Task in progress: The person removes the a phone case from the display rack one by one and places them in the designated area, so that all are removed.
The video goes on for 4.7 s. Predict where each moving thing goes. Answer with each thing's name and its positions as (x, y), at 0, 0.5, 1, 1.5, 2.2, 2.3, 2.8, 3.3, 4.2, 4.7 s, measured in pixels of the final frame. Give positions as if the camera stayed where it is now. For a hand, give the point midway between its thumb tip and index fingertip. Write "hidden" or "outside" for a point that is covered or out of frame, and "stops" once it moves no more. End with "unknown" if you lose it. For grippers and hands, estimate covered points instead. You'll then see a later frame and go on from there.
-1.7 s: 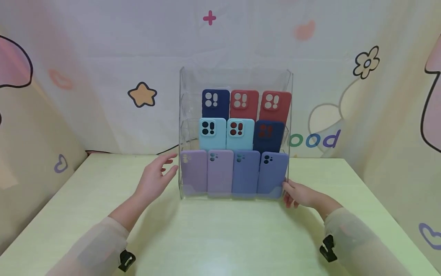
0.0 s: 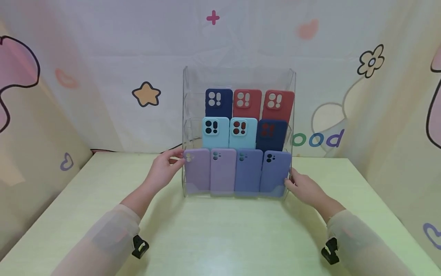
lilac phone case: (198, 171) (197, 172) (197, 167) (190, 157) (186, 175) (185, 177) (173, 184) (159, 195) (129, 211) (119, 215)
left hand: (189, 154) (192, 162) (192, 160) (185, 149) (180, 157) (179, 159) (169, 164) (157, 171) (131, 186) (122, 190)

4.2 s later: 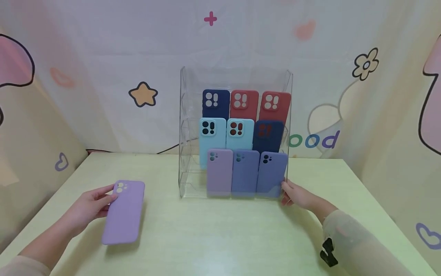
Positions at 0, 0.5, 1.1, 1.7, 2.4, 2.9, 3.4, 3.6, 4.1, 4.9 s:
lilac phone case: (125, 212) (115, 216) (110, 216) (104, 220) (95, 225) stops
left hand: (127, 186) (118, 191) (114, 192) (110, 194) (106, 201) unknown

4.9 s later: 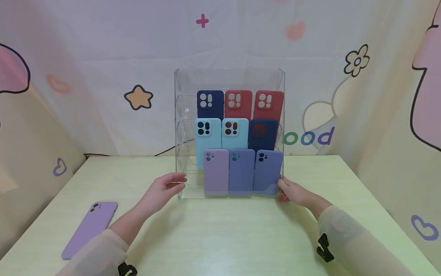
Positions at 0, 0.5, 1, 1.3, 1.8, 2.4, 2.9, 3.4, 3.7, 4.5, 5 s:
lilac phone case: (216, 172) (216, 172) (216, 172) (217, 173) (218, 173) (209, 175) (200, 189) (193, 196) (192, 200) (177, 207) (172, 208)
left hand: (190, 178) (201, 169) (208, 162) (209, 163) (213, 168) (205, 167) (197, 178) (191, 184) (189, 187) (177, 190) (172, 191)

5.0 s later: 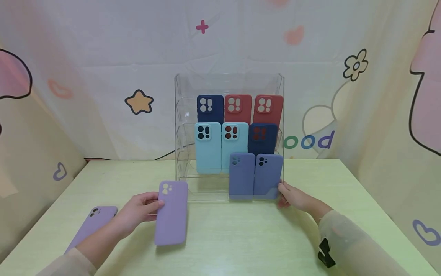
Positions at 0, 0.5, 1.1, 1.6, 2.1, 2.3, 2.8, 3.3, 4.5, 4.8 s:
lilac phone case: (172, 212) (168, 216) (157, 220) (146, 224) (137, 227) (133, 229) (125, 236) (121, 236) stops
left hand: (172, 195) (169, 198) (159, 202) (147, 205) (139, 206) (136, 209) (131, 215) (126, 213) (157, 198) (178, 196)

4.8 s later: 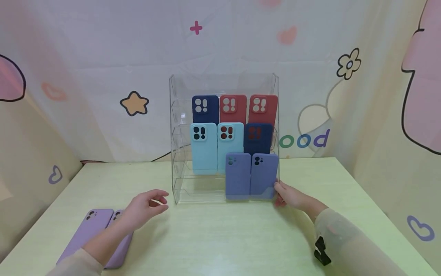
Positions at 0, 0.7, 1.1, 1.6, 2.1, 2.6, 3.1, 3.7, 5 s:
periwinkle blue phone case: (238, 176) (238, 176) (238, 176) (238, 176) (239, 176) (242, 178) (233, 175) (223, 183) (190, 207)
left hand: (175, 197) (209, 185) (222, 178) (227, 173) (231, 172) (234, 173) (226, 170) (215, 178) (185, 198)

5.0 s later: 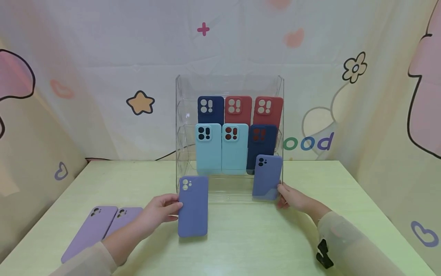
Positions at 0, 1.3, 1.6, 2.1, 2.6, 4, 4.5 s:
periwinkle blue phone case: (194, 206) (162, 225) (158, 227) (152, 230) (150, 233) stops
left hand: (188, 197) (160, 214) (156, 215) (152, 221) (149, 220) (208, 192) (248, 182)

